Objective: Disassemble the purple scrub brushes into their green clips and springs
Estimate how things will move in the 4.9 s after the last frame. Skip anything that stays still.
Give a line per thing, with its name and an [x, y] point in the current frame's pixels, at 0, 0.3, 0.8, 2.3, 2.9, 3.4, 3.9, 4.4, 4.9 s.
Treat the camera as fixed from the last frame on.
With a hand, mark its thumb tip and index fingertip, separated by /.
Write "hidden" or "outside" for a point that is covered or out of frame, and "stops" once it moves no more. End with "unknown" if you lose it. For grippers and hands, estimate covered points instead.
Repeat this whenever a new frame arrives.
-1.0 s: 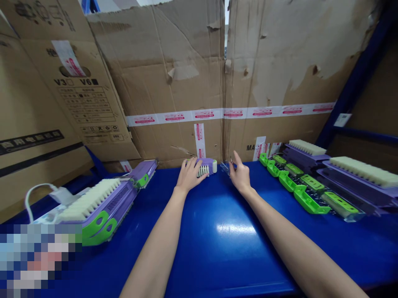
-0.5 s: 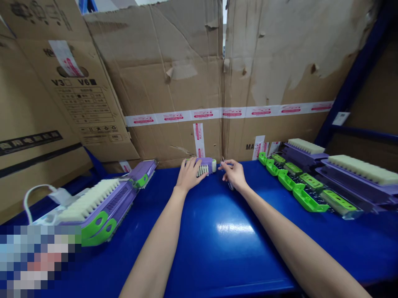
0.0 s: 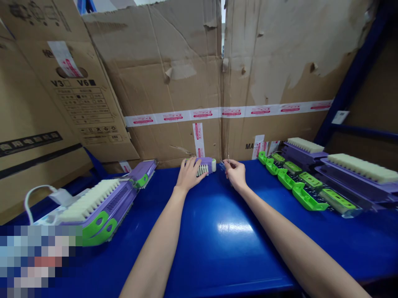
small screwdriver: [228, 163] [224, 163] [225, 164] [222, 166] [222, 166] [223, 167] [234, 163] [230, 163] [236, 161]
translucent whitish end cap: [214, 166] [214, 166] [214, 166] hidden hidden hidden [217, 165] [222, 162] [229, 160]
left hand: [207, 172]/[202, 160] [207, 172]/[202, 160] [208, 171]/[202, 161] [216, 166]/[215, 160] [217, 165]/[216, 161] [218, 164]/[215, 160] [219, 164]/[216, 163] [223, 159]/[218, 161] [211, 152]/[209, 157]
right hand: [225, 159]/[222, 162] [222, 161]/[220, 166] [225, 165]/[223, 164] [225, 170]/[225, 170] unknown

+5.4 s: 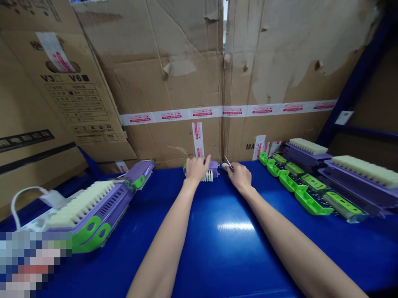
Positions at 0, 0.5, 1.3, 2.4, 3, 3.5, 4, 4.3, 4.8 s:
purple scrub brush body: [203, 170] [203, 169] [206, 169] [210, 168] [206, 170] [212, 167] stops
small screwdriver: [230, 166] [239, 164] [233, 168] hidden [247, 179] stops
translucent whitish end cap: [225, 166] [234, 164] [238, 164] [245, 166] stops
green clip: [185, 170] hidden hidden hidden hidden [190, 171] [177, 167] stops
left hand: [210, 156]/[205, 163] [210, 163]/[205, 160] [207, 177]/[199, 161] [206, 177]/[202, 161] [202, 178]/[199, 164] [195, 174]/[190, 157] [187, 169]/[184, 169] [180, 165]/[179, 167] [183, 161]/[181, 161]
right hand: [228, 167]/[229, 169] [237, 166]/[237, 167] [233, 171]/[236, 170] [216, 178]/[216, 157] [224, 173]/[212, 158] [227, 175]/[219, 155] [226, 175]/[221, 155] [223, 175]/[221, 154] [214, 172]/[221, 152]

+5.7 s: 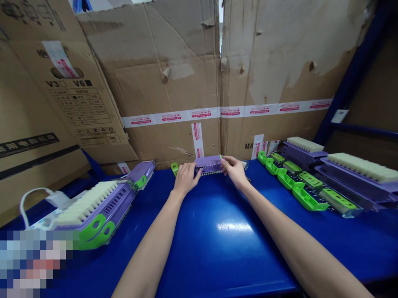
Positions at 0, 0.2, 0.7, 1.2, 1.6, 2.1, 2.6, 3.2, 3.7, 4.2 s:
green clip: [175, 169] [175, 169] [175, 169] [175, 169] [175, 169] [175, 169] [175, 169] [175, 169] [183, 167] [192, 168]
green clip: [221, 158] [224, 160] [226, 163] [220, 161] [215, 162] [225, 161] [238, 156] [238, 161] stops
metal coil spring: hidden hidden hidden [204, 171] [201, 173] [197, 193] [211, 177] [213, 182] stops
left hand: [200, 170]/[198, 166] [205, 175]/[203, 166] [204, 171]/[203, 168] [195, 163]/[197, 171] [188, 157]/[192, 175] [188, 156]/[192, 173] [198, 162]/[195, 173] [200, 168]/[196, 169] [188, 172]/[184, 168] [194, 168]/[192, 165]
right hand: [220, 159]/[220, 158] [222, 158]/[224, 159] [224, 158]/[225, 161] [219, 162]/[220, 160] [216, 165]/[216, 158] [223, 159]/[224, 158] [238, 158]/[237, 156] [239, 163]/[238, 162] [241, 165]/[239, 161] [241, 165]/[240, 160]

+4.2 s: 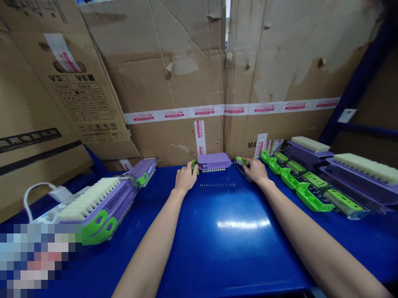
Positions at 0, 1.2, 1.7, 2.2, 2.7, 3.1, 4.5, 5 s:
purple scrub brush body: [214, 161] [214, 161] [214, 161] [220, 161] [222, 162] [217, 160] [153, 166] [147, 167]
purple scrub brush with green end: [143, 171] [157, 170] [188, 166] stops
left hand: [196, 166]/[194, 164] [173, 164]/[168, 164] [198, 160]/[192, 161] [227, 161]/[216, 154] [235, 160]/[226, 164] [232, 168]/[222, 161] [162, 166]/[155, 159] [183, 221]/[190, 204]

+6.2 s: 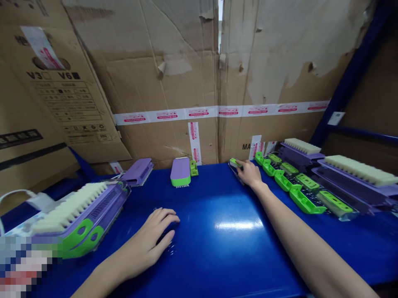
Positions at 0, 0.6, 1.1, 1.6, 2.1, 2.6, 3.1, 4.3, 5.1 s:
green clip: [193, 168] [193, 168] [193, 168] [193, 168] [193, 168] [193, 168] [193, 168] [193, 168] [202, 168]
green clip: [235, 163] [215, 158] [192, 156] [162, 169] [160, 168] [158, 167] [153, 170] stops
metal coil spring: [171, 245] [213, 204] [212, 186] [212, 175] [212, 175] [211, 174] [211, 174] [211, 174] [211, 159]
purple scrub brush with green end: [180, 171] [180, 171] [180, 171] [180, 171] [180, 171] [180, 171] [180, 171] [180, 171] [189, 171]
left hand: [172, 233]/[181, 224] [212, 174]/[206, 157] [188, 153]/[185, 150] [161, 166]/[156, 163] [164, 172]/[165, 171] [162, 177]/[162, 167] [153, 171]/[146, 165] [160, 175]/[161, 167] [192, 183]/[186, 170]
right hand: [238, 167]/[236, 162] [221, 167]/[215, 159] [207, 174]/[206, 160] [216, 178]/[213, 174] [216, 178]/[213, 174] [216, 178]/[213, 174] [216, 177]/[213, 174] [218, 177]/[217, 169] [218, 168]/[216, 159]

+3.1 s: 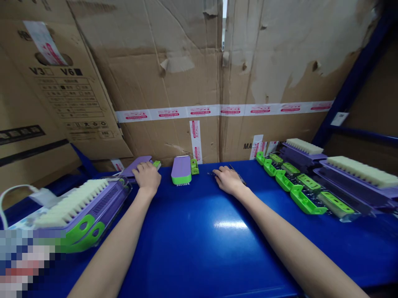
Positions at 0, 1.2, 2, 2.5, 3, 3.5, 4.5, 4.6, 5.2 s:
green clip: [195, 166] [195, 166] [203, 167] [209, 165] hidden hidden [215, 163] stops
metal coil spring: [211, 173] [211, 173] [212, 158] [205, 156] [185, 160] [168, 163] [163, 166] [163, 166] [160, 172]
purple scrub brush with green end: [182, 170] [182, 170] [190, 169] [200, 172] stops
left hand: [153, 168]/[147, 163] [161, 173]/[162, 165] [192, 181]/[187, 168] [199, 186]/[196, 171] [193, 176]/[196, 165] [168, 169]/[167, 167] [162, 173]/[159, 170] [162, 173]/[159, 170] [204, 189]/[204, 173]
right hand: [216, 176]/[214, 173] [219, 176]/[218, 168] [219, 166]/[217, 158] [214, 165]/[213, 156] [204, 174]/[199, 166] [205, 173]/[202, 162] [220, 169]/[217, 162] [220, 171]/[216, 164] [217, 172]/[214, 163]

